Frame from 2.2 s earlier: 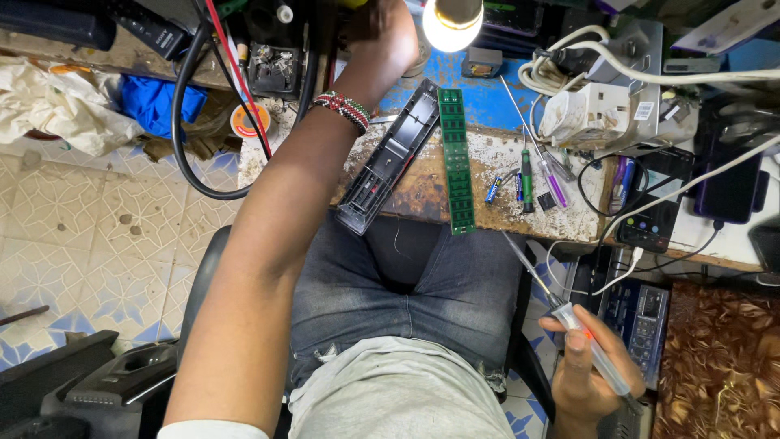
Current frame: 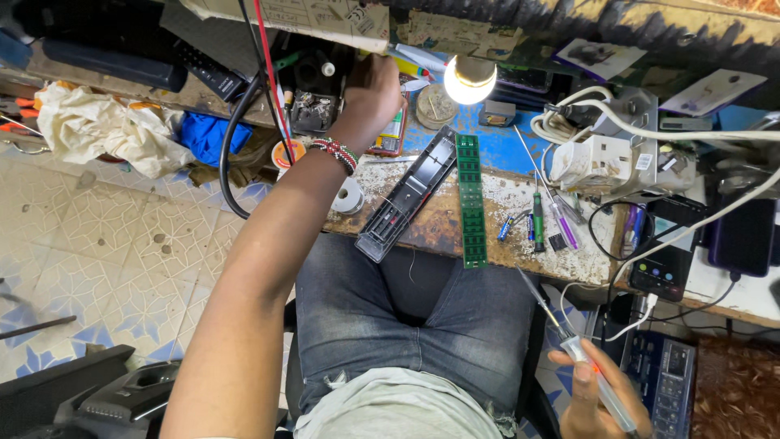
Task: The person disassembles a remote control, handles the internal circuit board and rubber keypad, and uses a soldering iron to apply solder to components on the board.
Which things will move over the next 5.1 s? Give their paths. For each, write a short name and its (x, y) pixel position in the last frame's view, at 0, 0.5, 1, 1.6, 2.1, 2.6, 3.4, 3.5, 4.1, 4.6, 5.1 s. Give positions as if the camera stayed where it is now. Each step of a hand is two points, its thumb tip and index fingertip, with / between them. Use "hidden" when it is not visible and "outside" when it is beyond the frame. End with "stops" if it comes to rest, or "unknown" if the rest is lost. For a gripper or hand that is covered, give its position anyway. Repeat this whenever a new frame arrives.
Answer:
soldering iron with clear handle: (575, 350) (571, 346) (573, 344) (573, 343) (556, 339) (535, 337) (534, 337) (534, 338) (532, 334) stops
thin wooden matchstick: hidden hidden hidden hidden (470, 268) (467, 268) (466, 267) (465, 267) (478, 252) stops
left hand: (359, 72)/(367, 69) (377, 59)/(392, 88) (348, 68)/(347, 65) (391, 121)/(383, 136) (457, 276)/(460, 269) (456, 273)/(460, 267) (455, 275)/(458, 269) (453, 275)/(456, 268) (468, 258)/(474, 248) stops
right hand: (581, 352)/(576, 342) (579, 357)/(576, 338) (579, 353)/(577, 337) (581, 352)/(579, 337) (564, 347)/(567, 332) (545, 348)/(544, 333) (542, 349)/(542, 333) (543, 348)/(543, 333) (540, 348)/(541, 331) (536, 346)/(538, 332) (535, 346)/(535, 331)

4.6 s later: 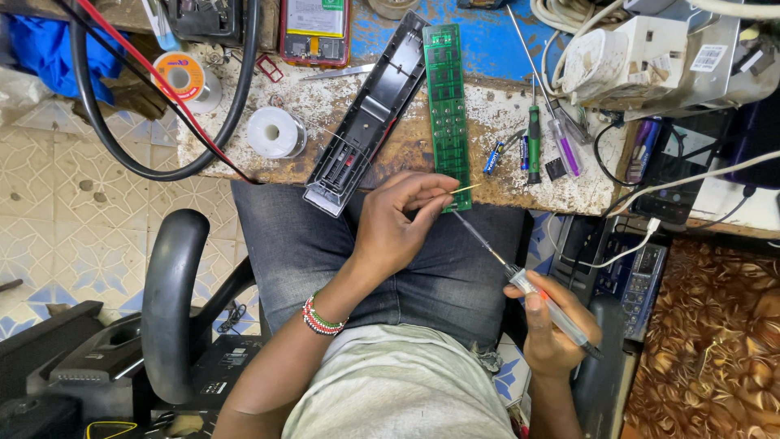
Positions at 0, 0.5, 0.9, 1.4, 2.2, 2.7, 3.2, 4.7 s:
soldering iron with clear handle: (523, 280) (521, 281) (523, 284) (527, 288) (556, 297) (599, 326) (619, 355) (556, 270)
green circuit board: (448, 117) (448, 117) (448, 117) (448, 117) (450, 119) (441, 159) (441, 196) (463, 158)
thin wooden matchstick: (461, 190) (461, 189) (461, 189) (460, 189) (474, 172) (454, 200) (414, 215) (402, 158)
black remote control casing: (367, 115) (367, 115) (367, 115) (367, 115) (367, 115) (377, 118) (377, 125) (379, 103)
left hand: (448, 199)/(454, 185) (448, 199)/(452, 185) (446, 198)/(451, 184) (446, 199)/(450, 185) (460, 182)/(452, 185) (437, 202)/(428, 202) (407, 205)/(409, 196) (393, 174)/(385, 179)
right hand: (532, 296)/(532, 275) (531, 296)/(529, 276) (532, 297)/(533, 277) (538, 301)/(538, 279) (572, 316)/(569, 290) (624, 355)/(616, 323) (650, 389)/(639, 356) (577, 296)/(573, 266)

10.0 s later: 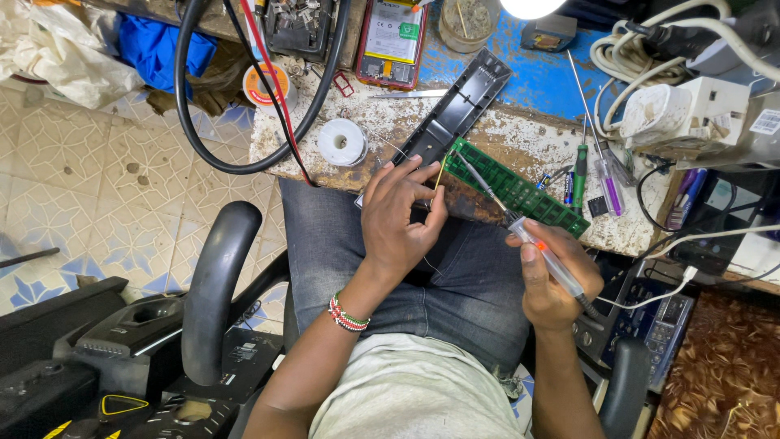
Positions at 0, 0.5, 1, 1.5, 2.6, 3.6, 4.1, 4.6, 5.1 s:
soldering iron with clear handle: (520, 228) (521, 229) (520, 229) (517, 231) (516, 231) (517, 231) (529, 237) (562, 275) (540, 249)
thin wooden matchstick: (441, 172) (440, 172) (440, 173) (440, 174) (441, 173) (442, 175) (443, 174) (471, 22) hidden
left hand: (440, 187)/(433, 199) (441, 188)/(431, 200) (441, 187)/(431, 200) (442, 189)/(432, 200) (442, 188)/(432, 201) (441, 189)/(432, 202) (441, 190)/(431, 200) (470, 24)/(455, 27) (458, 195)/(475, 121)
right hand: (529, 245)/(528, 222) (529, 245)/(528, 221) (528, 246)/(526, 223) (525, 249)/(524, 226) (526, 250)/(524, 226) (526, 249)/(525, 225) (536, 257)/(536, 231) (570, 302)/(577, 272) (548, 269)/(548, 243)

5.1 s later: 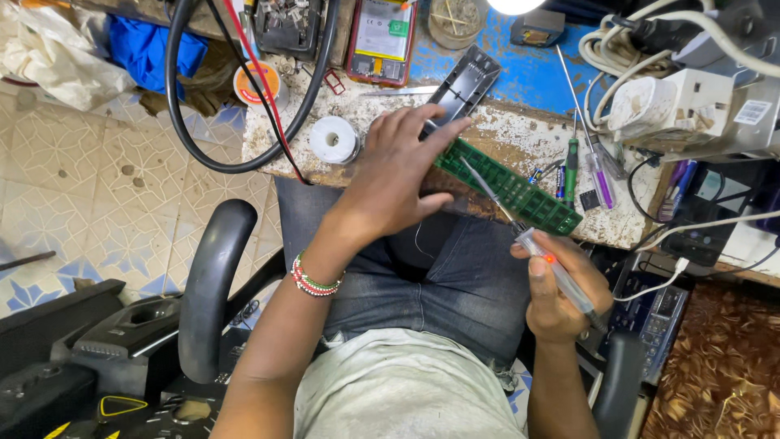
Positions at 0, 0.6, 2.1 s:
soldering iron with clear handle: (530, 241) (645, 322) (568, 363)
green circuit board: (508, 187) (520, 217) (470, 313)
left hand: (450, 189)/(464, 116) (456, 228)/(464, 174) (438, 265)/(498, 221)
right hand: (539, 260)/(538, 235) (670, 368)/(670, 329) (598, 414)/(597, 373)

